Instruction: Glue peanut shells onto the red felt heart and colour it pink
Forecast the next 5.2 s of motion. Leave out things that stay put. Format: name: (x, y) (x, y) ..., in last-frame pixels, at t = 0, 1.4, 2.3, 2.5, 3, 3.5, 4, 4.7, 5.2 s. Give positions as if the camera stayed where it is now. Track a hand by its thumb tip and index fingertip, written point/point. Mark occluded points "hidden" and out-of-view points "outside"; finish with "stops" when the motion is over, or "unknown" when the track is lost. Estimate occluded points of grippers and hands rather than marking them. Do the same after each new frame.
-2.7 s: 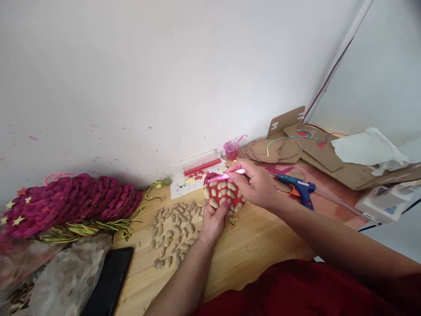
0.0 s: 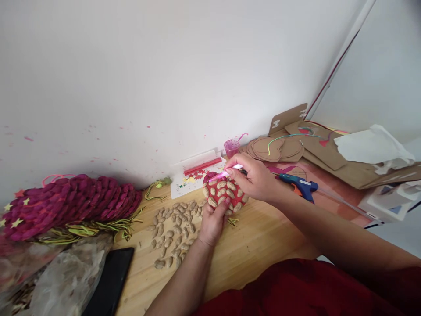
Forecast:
red felt heart with peanut shells: (224, 190) (219, 193) (222, 193) (222, 192) (216, 191) (222, 193) stops
pink and white paint brush: (226, 172) (219, 190) (225, 178) (222, 179) (222, 190) (224, 177) stops
left hand: (230, 197)/(230, 192) (228, 198)/(223, 208) stops
right hand: (229, 169)/(227, 171) (224, 189)/(220, 191) (229, 178)/(225, 179) (226, 178)/(224, 181) (223, 188)/(222, 192) (227, 177)/(225, 181) stops

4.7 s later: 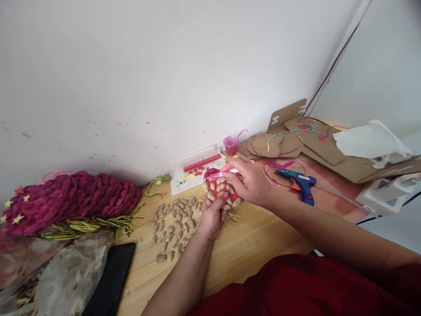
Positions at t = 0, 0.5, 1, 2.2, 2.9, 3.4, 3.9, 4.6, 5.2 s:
pink and white paint brush: (224, 174) (223, 174) (226, 171) (229, 159) (232, 138) (231, 139) (234, 138) (226, 168) (222, 176)
right hand: (227, 171)/(225, 173) (227, 172)/(225, 174) (228, 171)/(226, 173) (232, 156)/(230, 156) (230, 138)/(230, 138) (227, 138)/(230, 140) (233, 136)/(234, 138) (224, 165)/(228, 165) (223, 175)/(221, 175)

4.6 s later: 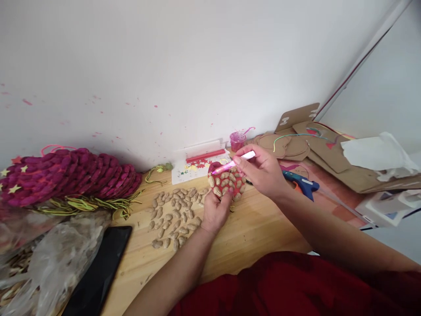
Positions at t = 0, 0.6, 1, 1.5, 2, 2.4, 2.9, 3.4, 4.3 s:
pink and white paint brush: (234, 162) (230, 170) (230, 170) (237, 160) (233, 165) (233, 164) (237, 163) (236, 166) (233, 167)
left hand: (232, 188)/(235, 184) (230, 189)/(234, 190) (231, 189)/(234, 187) (232, 189)/(234, 183) (232, 189)/(234, 184) (232, 189)/(235, 184) (232, 189)/(234, 185) (233, 192)/(232, 192) (233, 192)/(233, 189)
right hand: (233, 159)/(236, 159) (231, 169)/(230, 168) (231, 169)/(230, 169) (237, 160)/(237, 159) (235, 162)/(235, 162) (237, 161)/(236, 161) (237, 163)/(237, 163) (235, 168)/(236, 169) (233, 165)/(234, 163)

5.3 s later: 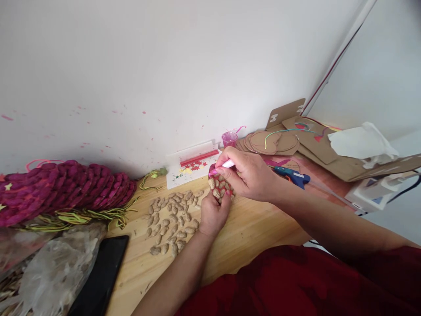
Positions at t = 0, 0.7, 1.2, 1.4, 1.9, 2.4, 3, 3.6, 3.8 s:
pink and white paint brush: (222, 169) (222, 170) (223, 168) (230, 163) (226, 167) (230, 161) (227, 161) (236, 141) (241, 126)
left hand: (228, 192)/(227, 196) (228, 192)/(227, 198) (227, 191)/(229, 188) (226, 189)/(228, 185) (227, 189)/(229, 186) (227, 189)/(229, 185) (228, 189)/(229, 186) (228, 187)/(228, 182) (228, 185)/(227, 181)
right hand: (221, 170)/(221, 169) (222, 170)/(222, 171) (226, 166)/(226, 167) (229, 163)/(230, 163) (226, 167)/(226, 166) (229, 162)/(229, 162) (227, 160)/(227, 160) (236, 136)/(236, 138) (242, 120)/(241, 122)

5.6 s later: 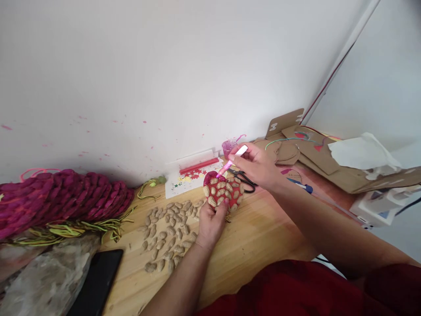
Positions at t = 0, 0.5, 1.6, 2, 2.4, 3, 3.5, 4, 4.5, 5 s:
pink and white paint brush: (232, 162) (225, 169) (226, 170) (226, 170) (227, 169) (227, 170) (232, 172) (228, 180) (225, 183) (227, 186)
right hand: (228, 156)/(233, 157) (222, 169)/(222, 169) (224, 167)/(225, 167) (226, 166)/(227, 167) (226, 166)/(226, 166) (228, 168)/(226, 168) (232, 171)/(231, 170) (229, 181)/(225, 181) (226, 185)/(223, 185) (228, 188)/(225, 189)

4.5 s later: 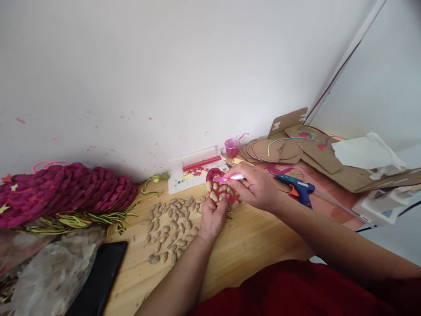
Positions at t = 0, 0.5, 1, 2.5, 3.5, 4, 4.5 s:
pink and white paint brush: (228, 178) (230, 181) (228, 178) (234, 169) (230, 171) stops
right hand: (229, 180)/(226, 180) (231, 183)/(228, 184) (230, 179)/(226, 179) (235, 170)/(232, 169) (232, 170)/(231, 169) stops

